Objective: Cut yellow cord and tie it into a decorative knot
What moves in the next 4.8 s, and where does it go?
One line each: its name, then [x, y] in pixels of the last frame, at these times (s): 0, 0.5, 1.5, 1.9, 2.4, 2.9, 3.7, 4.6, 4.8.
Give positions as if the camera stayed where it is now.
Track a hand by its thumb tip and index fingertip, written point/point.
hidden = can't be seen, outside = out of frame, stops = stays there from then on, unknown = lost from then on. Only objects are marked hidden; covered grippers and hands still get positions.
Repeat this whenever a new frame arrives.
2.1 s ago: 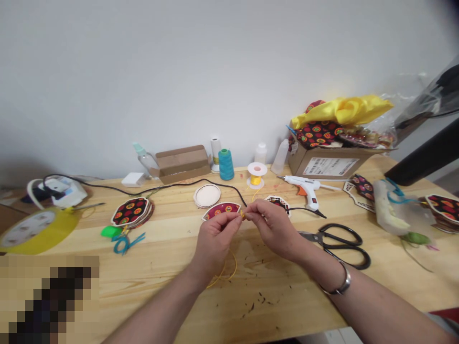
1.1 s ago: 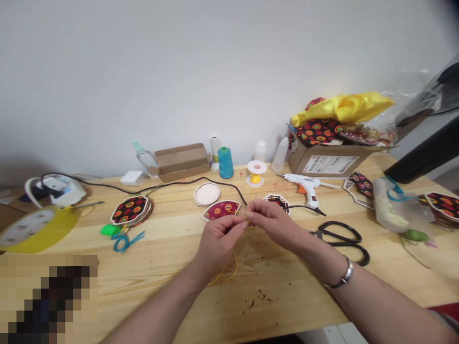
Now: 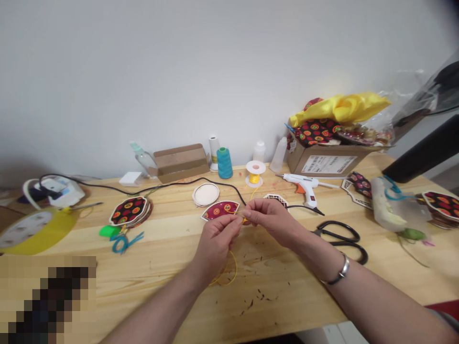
yellow cord: [243, 219] [244, 220] [247, 224] [248, 224] [245, 217] [240, 221] [251, 222] [231, 238] [232, 241]
left hand: [242, 218]/[248, 225] [245, 221]/[250, 228] [246, 222]/[251, 229] [246, 222]/[252, 228] [243, 218]/[248, 226] [240, 215]/[247, 225] [252, 227]/[254, 235] [243, 217]/[248, 229] [238, 213]/[241, 221]
right hand: [242, 212]/[247, 220] [242, 213]/[248, 223] [242, 212]/[249, 222] [243, 212]/[250, 223] [249, 198]/[241, 214] [242, 214]/[243, 216] [259, 189]/[261, 196] [239, 254]/[237, 255] [241, 268]/[238, 269]

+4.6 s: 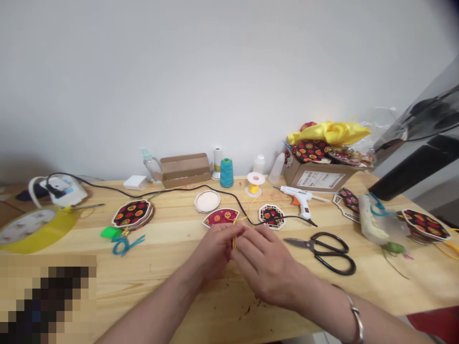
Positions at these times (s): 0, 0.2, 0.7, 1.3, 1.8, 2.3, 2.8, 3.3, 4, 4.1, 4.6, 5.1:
yellow cord: [234, 243] [233, 246] [237, 250] [230, 255] [225, 257] [225, 256] [223, 258] [227, 265] [228, 267] [228, 267] [223, 247] [205, 205]
black scissors: [323, 249] [323, 249] [323, 249] [323, 249] [318, 250] [280, 220] [265, 228] [263, 230] [262, 228] [262, 228] [328, 263] [334, 237]
left hand: [245, 223]/[249, 235] [241, 220]/[243, 228] [239, 222]/[244, 225] [235, 215]/[234, 225] [234, 215]/[234, 226] [232, 212]/[234, 224] [230, 211]/[232, 224] [235, 214]/[238, 224] [237, 217]/[239, 227] [237, 216]/[238, 227] [220, 206]/[223, 213] [209, 211]/[219, 214]
right hand: [241, 257]/[238, 259] [242, 271]/[238, 273] [246, 290]/[244, 294] [293, 260]/[279, 249] [326, 255]/[315, 246] [267, 240]/[267, 223] [264, 214]/[254, 250] [258, 213]/[253, 254] [257, 215]/[258, 248] [257, 214]/[262, 243] [337, 270]/[327, 265] [295, 241]/[295, 255]

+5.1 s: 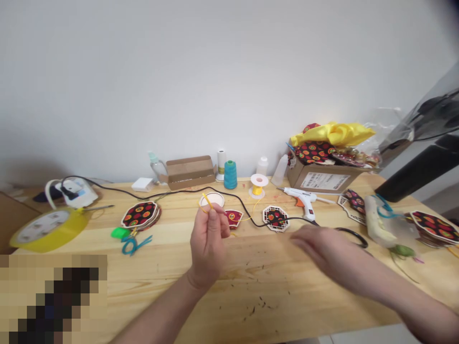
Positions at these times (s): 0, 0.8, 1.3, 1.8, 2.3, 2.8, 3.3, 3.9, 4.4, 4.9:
yellow cord: [211, 206] [253, 224] [235, 225] [234, 235] [246, 248] [250, 251] [251, 258] [270, 233] [254, 232] [252, 232]
left hand: [216, 212]/[224, 215] [235, 215]/[241, 210] [239, 218]/[241, 222] [239, 219]/[240, 224] [250, 229]/[253, 230] [222, 206]/[232, 202] [199, 191]/[217, 192] [254, 237]/[267, 246] [257, 235]/[260, 231] [254, 229]/[255, 231]
right hand: [300, 242]/[300, 257] [249, 227]/[253, 243] [258, 249]/[256, 254] [271, 238]/[262, 232] [245, 245]/[241, 242] [246, 255]/[248, 260] [246, 258]/[248, 261] [263, 219]/[262, 229] [249, 226]/[251, 242] [250, 223]/[249, 232]

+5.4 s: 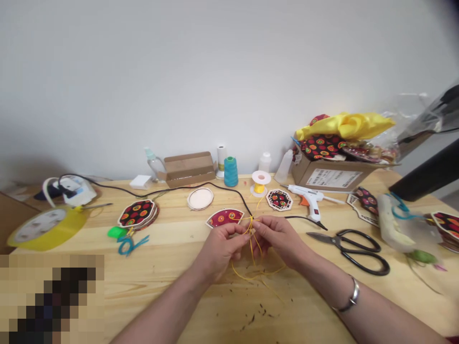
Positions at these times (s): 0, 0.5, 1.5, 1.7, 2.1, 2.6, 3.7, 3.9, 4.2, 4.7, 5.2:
yellow cord: [252, 234] [252, 229] [254, 238] [254, 238] [252, 234] [248, 236] [249, 234] [249, 233] [249, 234] [246, 238] [236, 240]
left hand: [252, 233]/[248, 238] [249, 228]/[247, 235] [255, 240]/[255, 242] [255, 237]/[251, 239] [250, 235]/[252, 230] [249, 234]/[252, 228] [246, 231]/[250, 227] [246, 232]/[250, 231] [248, 232]/[249, 232] [244, 227]/[243, 230] [242, 225]/[241, 227]
right hand: [250, 223]/[250, 237] [250, 225]/[252, 234] [248, 231]/[251, 240] [249, 230]/[253, 242] [248, 231]/[255, 242] [248, 232]/[254, 240] [249, 239]/[250, 242] [250, 237]/[248, 241] [250, 238]/[248, 240] [248, 243]/[247, 254] [254, 239]/[257, 253]

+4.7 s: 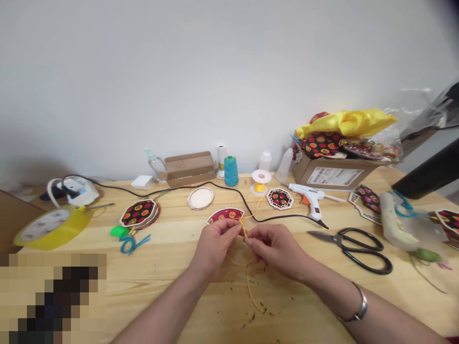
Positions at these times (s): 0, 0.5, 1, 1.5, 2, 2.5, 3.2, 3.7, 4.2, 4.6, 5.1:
yellow cord: [245, 236] [235, 238] [246, 236] [249, 232] [251, 233] [249, 231] [252, 229] [252, 226] [250, 231] [252, 237] [252, 239]
left hand: [243, 225]/[243, 228] [242, 223]/[241, 225] [251, 228]/[251, 231] [249, 229]/[250, 230] [251, 230]/[252, 233] [249, 230]/[250, 233] [250, 231]/[249, 232] [249, 230]/[248, 236] [246, 232]/[243, 233] [253, 235]/[257, 231] [253, 236]/[255, 238]
right hand: [247, 241]/[247, 252] [253, 237]/[256, 251] [250, 241]/[251, 230] [251, 229]/[246, 228] [251, 227]/[253, 229] [250, 230]/[247, 231] [253, 225]/[257, 230] [256, 218]/[259, 225] [255, 222]/[260, 227] [249, 229]/[253, 233] [248, 230]/[254, 234]

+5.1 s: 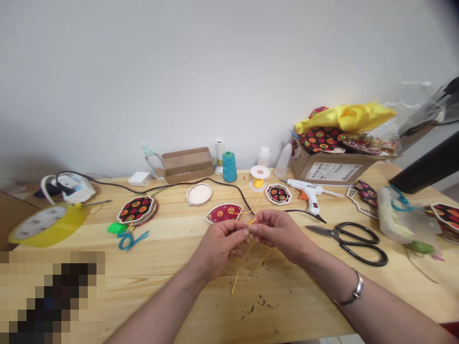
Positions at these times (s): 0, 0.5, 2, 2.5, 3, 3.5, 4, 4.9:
yellow cord: [251, 234] [248, 227] [248, 224] [249, 225] stops
left hand: [252, 231]/[253, 233] [249, 228]/[248, 229] [247, 224]/[247, 224] [249, 228]/[253, 227] [251, 228]/[253, 232] [250, 228]/[251, 233] [247, 227]/[248, 231] [251, 229]/[251, 223]
right hand: [247, 225]/[253, 229] [249, 220]/[252, 228] [249, 229]/[252, 224] [248, 224]/[249, 225] [251, 222]/[254, 226] [248, 225]/[255, 230] [253, 218]/[258, 225] [249, 221]/[256, 228]

